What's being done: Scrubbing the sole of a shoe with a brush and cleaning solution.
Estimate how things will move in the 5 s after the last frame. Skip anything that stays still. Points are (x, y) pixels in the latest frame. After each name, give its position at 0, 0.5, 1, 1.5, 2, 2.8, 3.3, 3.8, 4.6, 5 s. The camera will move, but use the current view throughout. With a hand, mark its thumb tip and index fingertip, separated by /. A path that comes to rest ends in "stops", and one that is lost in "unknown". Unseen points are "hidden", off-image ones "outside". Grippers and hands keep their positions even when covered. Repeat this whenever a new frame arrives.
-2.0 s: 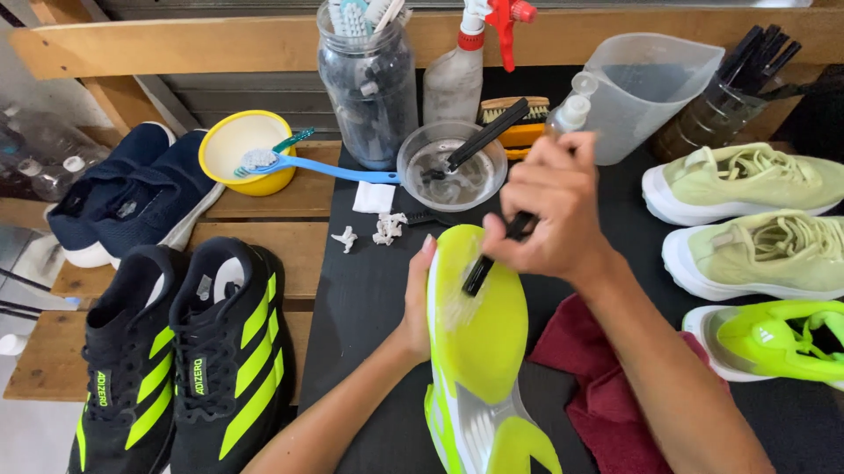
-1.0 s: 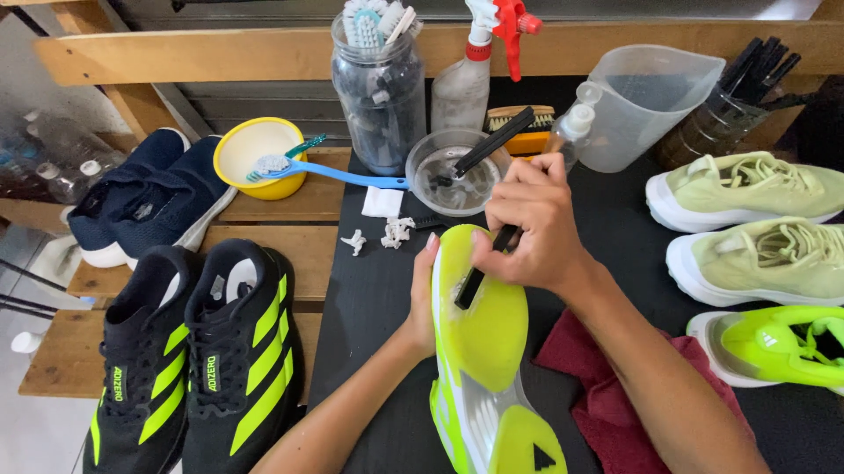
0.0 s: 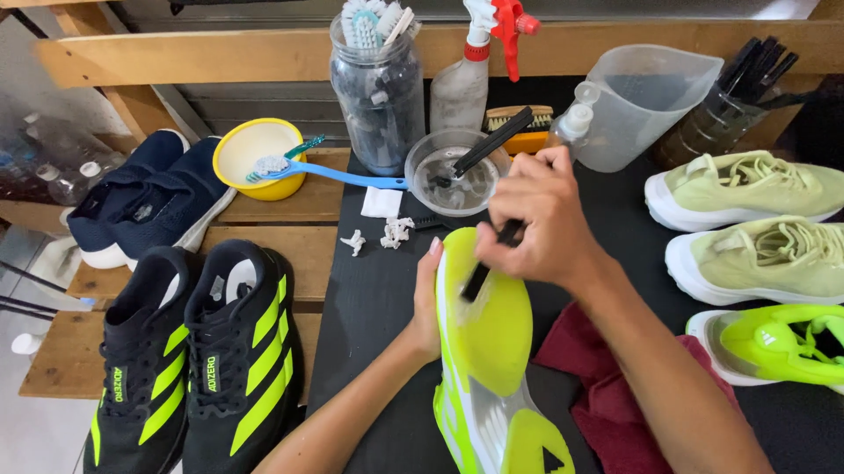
black scrubbing brush: (509, 232) (534, 206) (508, 240) (528, 226) (511, 239) (537, 208) (534, 202) (517, 227) (522, 217) (526, 217)
left hand: (438, 238)/(492, 244) (450, 235)/(507, 249) (440, 225)/(497, 244) (437, 226)/(504, 247) (426, 233)/(497, 253) (436, 226)/(484, 277) (434, 222)/(483, 268) (433, 240)/(494, 242) stops
right hand: (472, 225)/(515, 236) (501, 199)/(542, 214) (468, 233)/(506, 244) (489, 217)/(536, 234) (476, 230)/(510, 244) (507, 193)/(539, 216) (515, 187)/(540, 214) (482, 215)/(515, 233) (492, 206)/(527, 221) (495, 208)/(529, 225)

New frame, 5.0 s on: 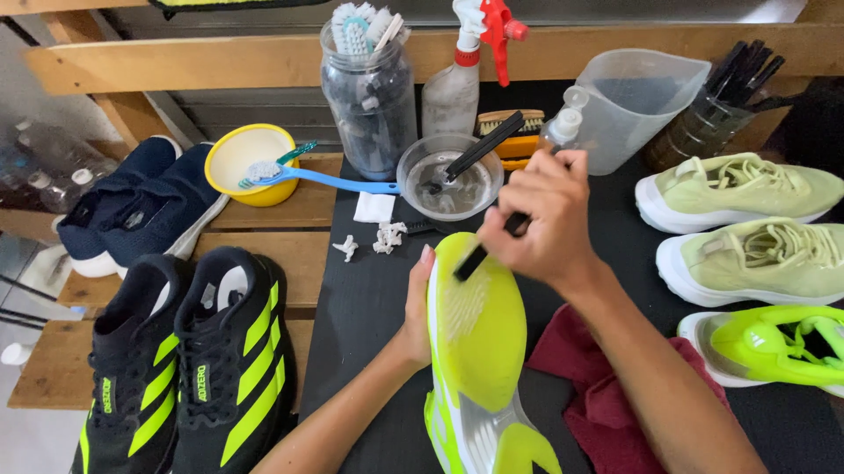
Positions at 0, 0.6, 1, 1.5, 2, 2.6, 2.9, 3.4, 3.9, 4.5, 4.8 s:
black scrubbing brush: (516, 221) (513, 226) (528, 209) (519, 231) (509, 237) (510, 229) (519, 212) (494, 238) (517, 214) (492, 240) (508, 219)
left hand: (425, 245)/(489, 251) (422, 249)/(491, 253) (423, 243)/(485, 275) (422, 238)/(485, 266) (420, 242)/(486, 265) (424, 241)/(488, 249) (430, 237)/(490, 264) (420, 247)/(477, 249) (427, 241)/(488, 263) (425, 239)/(478, 247) (431, 244)/(481, 248)
right hand: (485, 212)/(519, 229) (478, 214)/(511, 232) (498, 197)/(529, 216) (480, 221)/(519, 234) (472, 229)/(509, 241) (478, 218)/(510, 234) (490, 204)/(522, 220) (460, 230)/(497, 247) (491, 203)/(517, 221) (461, 232)/(493, 247) (481, 208)/(508, 228)

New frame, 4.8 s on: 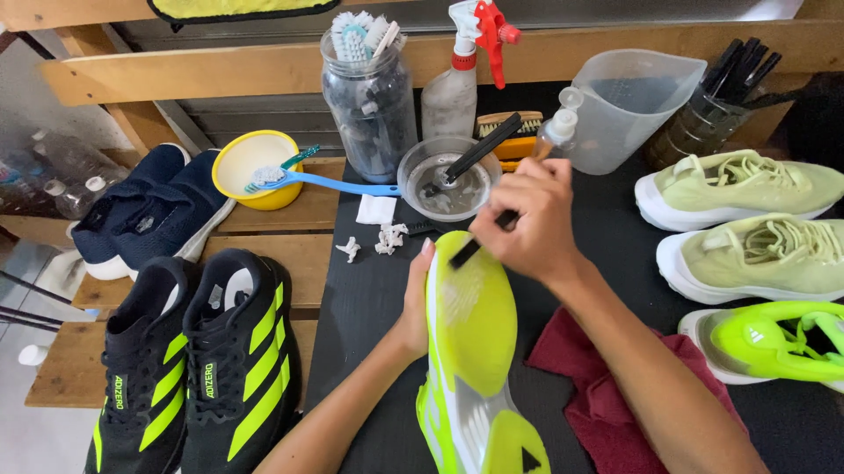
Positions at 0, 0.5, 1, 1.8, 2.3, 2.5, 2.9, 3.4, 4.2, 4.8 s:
neon yellow running shoe: (472, 370) (476, 380) (476, 388) (474, 390) (482, 393) (476, 384) (476, 390) (474, 381) (463, 377) (465, 378)
black scrubbing brush: (505, 219) (506, 217) (528, 199) (505, 224) (532, 198) (503, 223) (509, 216) (512, 219) (491, 232) (489, 234)
left hand: (430, 244)/(480, 248) (432, 243)/(489, 254) (441, 244)/(489, 280) (438, 245)/(493, 266) (452, 246)/(498, 293) (443, 227)/(486, 274) (442, 236)/(494, 274) (439, 249)/(483, 258) stops
right hand: (478, 208)/(505, 228) (474, 211)/(500, 228) (505, 189)/(535, 212) (473, 214)/(501, 231) (509, 188)/(533, 210) (476, 209)/(503, 232) (475, 209)/(503, 232) (487, 209)/(511, 225) (467, 223)/(492, 240) (460, 228)/(486, 242)

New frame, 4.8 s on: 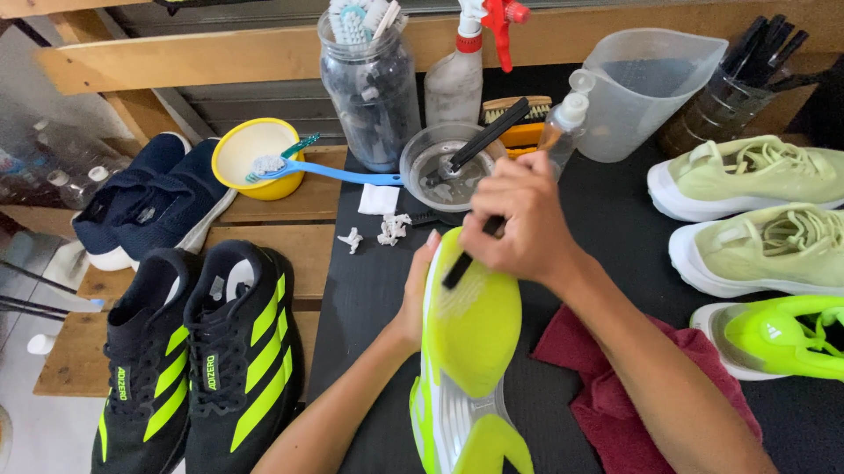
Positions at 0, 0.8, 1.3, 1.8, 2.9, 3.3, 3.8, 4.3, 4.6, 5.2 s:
neon yellow running shoe: (468, 371) (469, 368) (465, 368) (463, 366) (458, 363) (455, 360) (454, 358) (455, 359) stops
black scrubbing brush: (493, 225) (507, 212) (483, 243) (480, 252) (482, 245) (498, 226) (501, 232) (504, 232) stops
left hand: (441, 238)/(486, 245) (439, 232)/(489, 240) (437, 233)/(485, 240) (434, 233)/(478, 248) (428, 227)/(478, 236) (423, 225)/(472, 235) (412, 221)/(460, 235) (413, 225)/(462, 240) (417, 223)/(468, 242) (427, 217)/(466, 253)
right hand: (464, 219)/(491, 233) (487, 201)/(503, 219) (459, 230)/(484, 249) (458, 237)/(480, 253) (457, 229)/(483, 248) (473, 212)/(501, 232) (476, 220)/(508, 238) (480, 220)/(510, 234) (479, 219)/(513, 231) (466, 227)/(513, 230)

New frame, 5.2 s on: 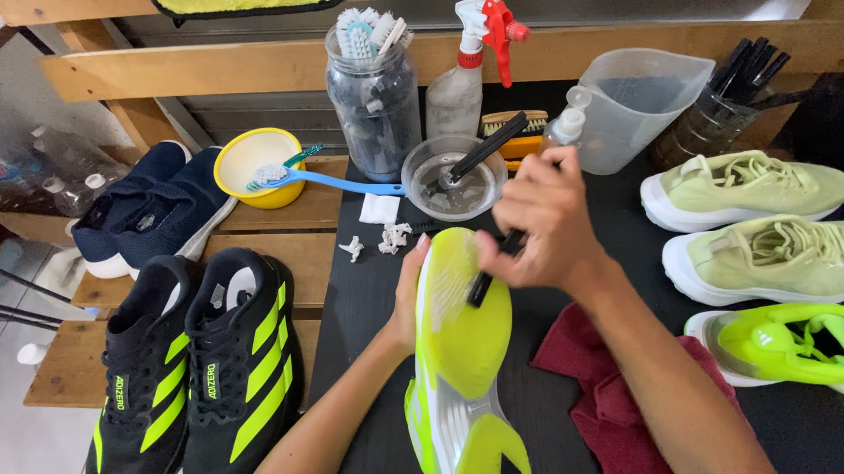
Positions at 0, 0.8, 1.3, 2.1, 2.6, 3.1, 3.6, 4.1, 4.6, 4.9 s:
black scrubbing brush: (513, 241) (513, 235) (499, 245) (493, 254) (507, 248) (518, 231) (493, 253) (492, 251) (487, 261) (494, 253)
left hand: (432, 225)/(469, 261) (432, 226)/(476, 261) (426, 228)/(472, 248) (427, 237)/(468, 249) (432, 237)/(470, 260) (425, 229)/(475, 251) (419, 237)/(462, 243) (420, 232)/(465, 243) (429, 234)/(476, 253) (434, 237)/(489, 251)
right hand: (470, 235)/(516, 238) (482, 229)/(517, 234) (475, 238)/(503, 247) (468, 246)/(491, 258) (481, 239)/(512, 245) (495, 220)/(520, 232) (471, 242)/(493, 253) (465, 245)/(491, 255) (462, 251)/(486, 263) (471, 238)/(496, 254)

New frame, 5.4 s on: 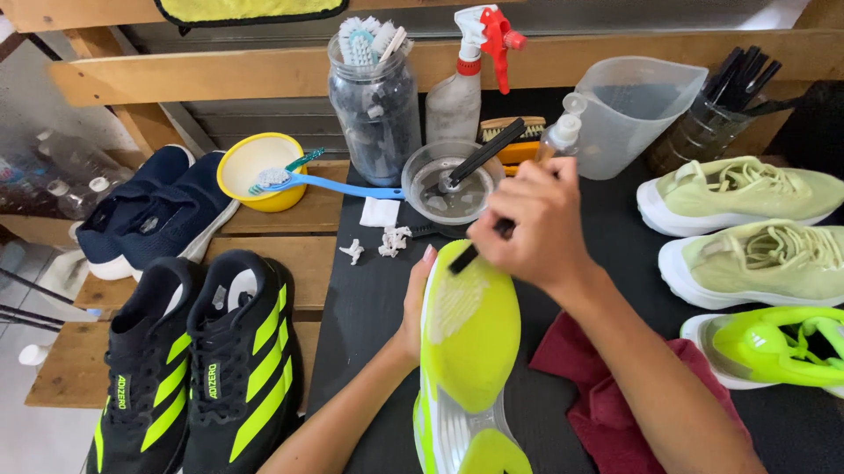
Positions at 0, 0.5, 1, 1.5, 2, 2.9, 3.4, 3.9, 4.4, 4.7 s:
neon yellow running shoe: (468, 384) (467, 389) (459, 381) (451, 377) (455, 382) (453, 380) (447, 382) (443, 376) (445, 377) (439, 372)
black scrubbing brush: (502, 228) (496, 231) (507, 231) (499, 246) (504, 244) (525, 209) (525, 203) (524, 218) (508, 231) (512, 225)
left hand: (433, 247)/(487, 252) (434, 251)/(487, 255) (429, 241)/(478, 253) (414, 236)/(465, 247) (427, 245)/(472, 255) (420, 251)/(464, 253) (415, 244)/(459, 255) (408, 241)/(450, 247) (413, 244)/(458, 249) (406, 239)/(453, 245)
right hand: (486, 214)/(505, 232) (475, 219)/(490, 239) (491, 215)/(506, 237) (482, 230)/(501, 248) (487, 223)/(507, 242) (510, 196)/(528, 218) (512, 179)/(518, 204) (507, 204)/(524, 227) (492, 218)/(509, 237) (495, 213)/(508, 230)

